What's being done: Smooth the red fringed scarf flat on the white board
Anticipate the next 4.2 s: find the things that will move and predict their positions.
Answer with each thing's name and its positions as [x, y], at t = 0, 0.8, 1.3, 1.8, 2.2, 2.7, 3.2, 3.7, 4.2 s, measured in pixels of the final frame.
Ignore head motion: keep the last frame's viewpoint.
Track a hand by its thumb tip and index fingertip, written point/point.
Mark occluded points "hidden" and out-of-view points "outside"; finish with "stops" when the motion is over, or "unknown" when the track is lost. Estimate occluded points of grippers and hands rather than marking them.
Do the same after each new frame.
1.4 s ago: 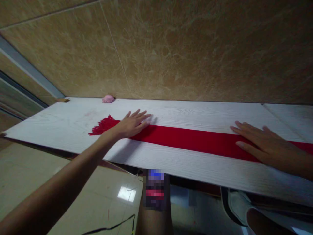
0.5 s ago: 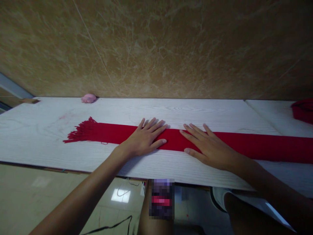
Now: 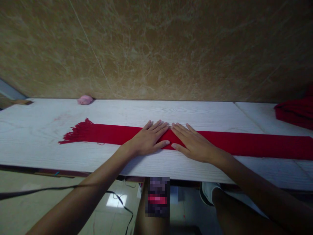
right hand: [171, 147]/[168, 128] [171, 148]/[168, 129] [172, 147]/[168, 129] [171, 148]/[167, 130] [172, 148]/[167, 128] [172, 148]/[168, 130] [169, 152]/[164, 132] [169, 154]/[162, 134] [169, 154]/[161, 137]

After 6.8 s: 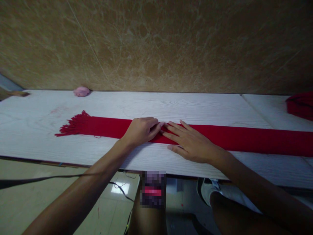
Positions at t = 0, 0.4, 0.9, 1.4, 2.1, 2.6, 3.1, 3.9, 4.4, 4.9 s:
left hand: [161, 124]/[154, 132] [162, 125]/[155, 131] [162, 125]/[156, 131] [162, 126]/[155, 132] [162, 126]/[156, 131] [161, 125]/[155, 131] [161, 124]/[154, 131] [161, 125]/[154, 132] [161, 125]/[154, 132] [162, 126]/[163, 119]

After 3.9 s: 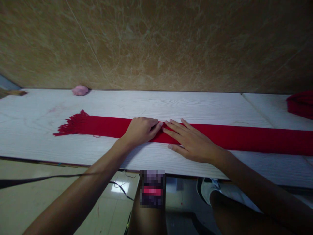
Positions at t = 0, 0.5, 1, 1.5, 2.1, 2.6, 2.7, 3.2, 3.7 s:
left hand: [161, 124]/[153, 131] [161, 124]/[154, 131] [162, 125]/[163, 118] [164, 127]/[166, 117] [160, 124]/[162, 113] [133, 127]/[136, 116] [120, 124]/[125, 115] [108, 123]/[114, 114] [110, 124]/[114, 114]
right hand: [167, 148]/[161, 130] [167, 148]/[160, 131] [167, 149]/[160, 131] [167, 148]/[160, 132] [167, 134]/[165, 117] [164, 138]/[160, 122] stops

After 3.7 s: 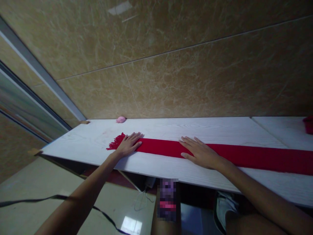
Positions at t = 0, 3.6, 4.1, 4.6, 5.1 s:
right hand: [180, 155]/[177, 143] [244, 159]/[251, 135] [247, 155]/[240, 140] [244, 157]/[242, 137] [251, 153]/[249, 138]

